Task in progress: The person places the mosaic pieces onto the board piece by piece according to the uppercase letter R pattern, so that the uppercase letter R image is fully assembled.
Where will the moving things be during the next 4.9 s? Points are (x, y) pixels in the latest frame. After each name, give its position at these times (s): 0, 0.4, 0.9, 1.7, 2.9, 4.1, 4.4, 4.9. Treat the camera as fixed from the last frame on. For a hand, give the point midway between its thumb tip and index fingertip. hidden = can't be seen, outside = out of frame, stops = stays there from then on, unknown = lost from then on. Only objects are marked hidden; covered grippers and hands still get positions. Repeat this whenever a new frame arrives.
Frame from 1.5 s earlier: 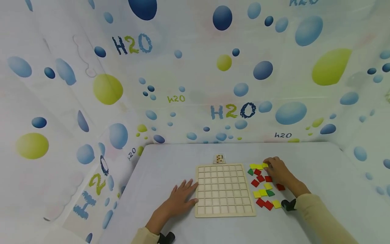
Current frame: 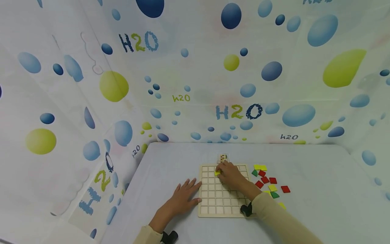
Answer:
red square tile: (262, 174) (262, 174) (263, 173) (265, 171) (257, 166) (225, 173) stops
right hand: (212, 174) (213, 175) (238, 170) (261, 173) (250, 167) (218, 171) (219, 175) (239, 164)

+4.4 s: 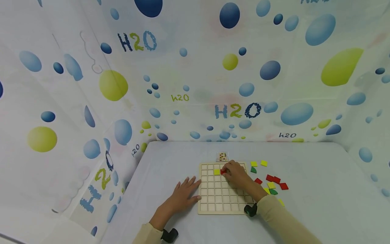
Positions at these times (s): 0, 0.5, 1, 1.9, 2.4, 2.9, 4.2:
yellow square tile: (254, 164) (254, 165) (253, 166) (243, 167) (228, 175) (228, 177) (230, 174)
right hand: (218, 173) (238, 163) (248, 166) (235, 167) (222, 177) (223, 178) (242, 171)

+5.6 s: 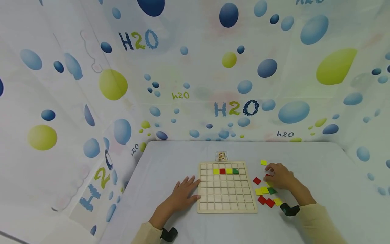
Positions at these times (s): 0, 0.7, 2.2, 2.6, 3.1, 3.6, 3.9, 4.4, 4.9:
red square tile: (268, 176) (261, 171) (218, 174) stops
red square tile: (276, 178) (276, 178) (276, 178) (276, 178) (276, 178) (276, 174) (276, 171) (267, 168) (255, 170)
right hand: (260, 176) (256, 173) (213, 177) (213, 176) (234, 166) (270, 175) (270, 173) (261, 170) (247, 171)

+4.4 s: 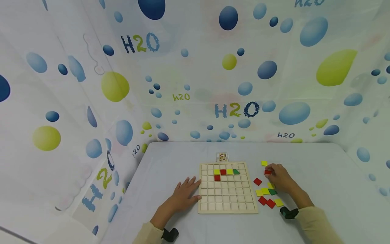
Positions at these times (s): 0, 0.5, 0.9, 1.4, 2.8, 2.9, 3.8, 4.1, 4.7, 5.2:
red square tile: (268, 172) (255, 173) (240, 177) (234, 179) (237, 176) stops
yellow square tile: (264, 163) (264, 163) (264, 163) (264, 163) (263, 162) (263, 162) (247, 164) (230, 174) (217, 183) (217, 182)
right hand: (261, 173) (248, 174) (232, 178) (229, 182) (257, 162) (257, 163) (240, 165) (224, 175) (211, 185) (214, 184)

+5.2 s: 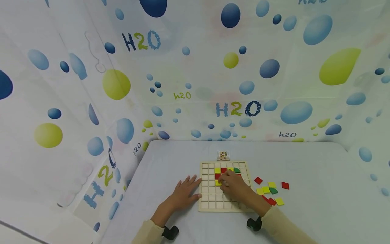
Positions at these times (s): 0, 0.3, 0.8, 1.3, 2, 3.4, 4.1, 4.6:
red square tile: (258, 180) (258, 179) (257, 178) (256, 178) (242, 171) (225, 183) stops
yellow square tile: (272, 184) (272, 184) (272, 184) (272, 184) (272, 184) (272, 184) (268, 183) (262, 179)
right hand: (215, 185) (234, 176) (252, 180) (249, 180) (235, 173) (226, 185) (262, 184) (256, 180)

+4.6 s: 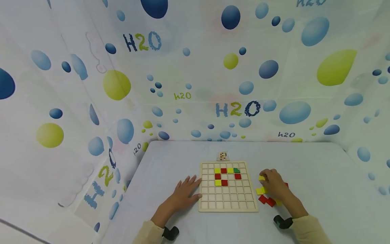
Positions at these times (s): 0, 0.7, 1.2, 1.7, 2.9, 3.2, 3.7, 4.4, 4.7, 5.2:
yellow square tile: (262, 178) (243, 176) (230, 182) stops
green cut-corner tile: (274, 191) (274, 191) (274, 191) (274, 191) (273, 184) (272, 184) (272, 182) (263, 176) (260, 176) (257, 178)
right hand: (256, 179) (236, 177) (225, 184) (227, 184) (264, 187) (264, 185) (265, 184) (256, 178) (253, 178) (249, 180)

